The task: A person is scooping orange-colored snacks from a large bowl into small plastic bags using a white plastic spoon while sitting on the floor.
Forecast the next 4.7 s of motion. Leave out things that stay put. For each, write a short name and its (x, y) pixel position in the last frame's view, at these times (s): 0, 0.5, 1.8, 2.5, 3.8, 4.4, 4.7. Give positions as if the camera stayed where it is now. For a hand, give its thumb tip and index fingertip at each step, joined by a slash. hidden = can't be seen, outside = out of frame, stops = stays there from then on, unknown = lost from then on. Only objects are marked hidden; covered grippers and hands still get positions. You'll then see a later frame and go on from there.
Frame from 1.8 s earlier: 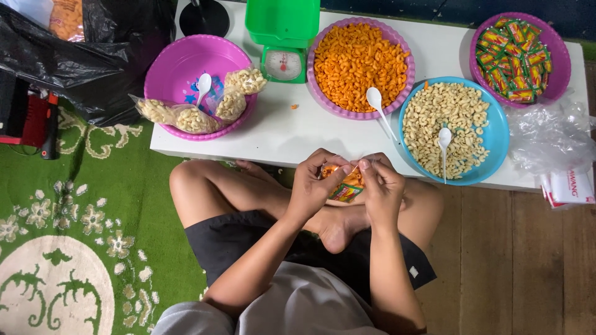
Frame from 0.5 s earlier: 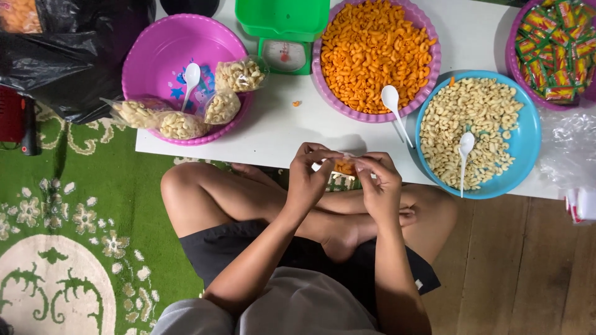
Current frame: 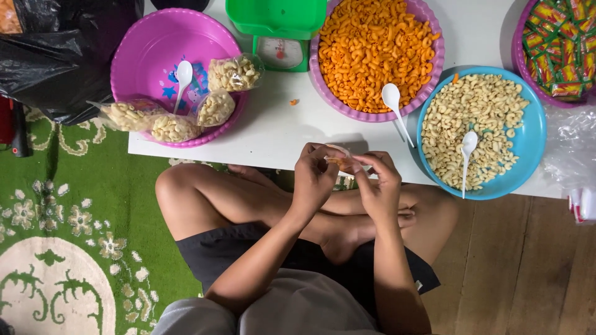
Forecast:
small clear plastic bag of orange snacks: (343, 161) (343, 164) (358, 129) stops
white plastic spoon: (398, 112) (398, 112) (426, 102) (400, 100) (386, 125) (408, 119) (406, 97)
left hand: (330, 168)/(344, 157) (331, 173)/(342, 155) (345, 121)/(348, 117) stops
right hand: (356, 165)/(352, 154) (364, 165)/(354, 160) (432, 115)/(430, 105) (402, 108)/(401, 99) (395, 139)/(388, 125) (414, 129)/(411, 118) (409, 107)/(414, 92)

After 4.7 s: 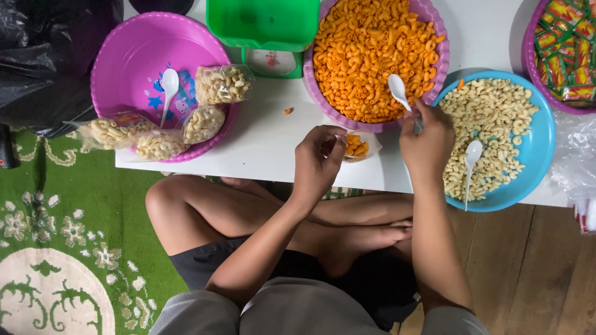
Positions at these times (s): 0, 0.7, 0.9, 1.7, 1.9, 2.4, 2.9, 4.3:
small clear plastic bag of orange snacks: (357, 146) (354, 177) (347, 207) (350, 257) (350, 263) (352, 260) (352, 259) (347, 251)
left hand: (341, 139)/(344, 133) (351, 188)/(346, 145) (358, 212)/(359, 194) (352, 239)/(357, 233) (353, 242)/(357, 235) (362, 251)/(366, 237) (359, 248)/(363, 236) (351, 236)/(358, 225)
right hand: (411, 117)/(417, 102) (380, 167)/(368, 165) (378, 193)/(367, 192) (373, 226)/(364, 228) (368, 241)/(363, 227) (372, 233)/(367, 237) (371, 233)/(366, 238) (366, 225)/(362, 229)

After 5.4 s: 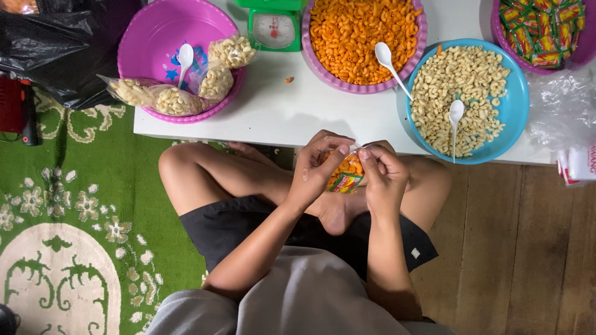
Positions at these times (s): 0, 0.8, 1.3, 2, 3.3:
left hand: (348, 149)/(355, 143) (345, 143)/(353, 141) (343, 145)/(354, 151) (344, 153)/(356, 164) (342, 152)/(354, 156)
right hand: (360, 150)/(357, 156) (359, 149)/(354, 152) (361, 155)/(356, 159) (364, 163)/(359, 166) (365, 161)/(359, 165)

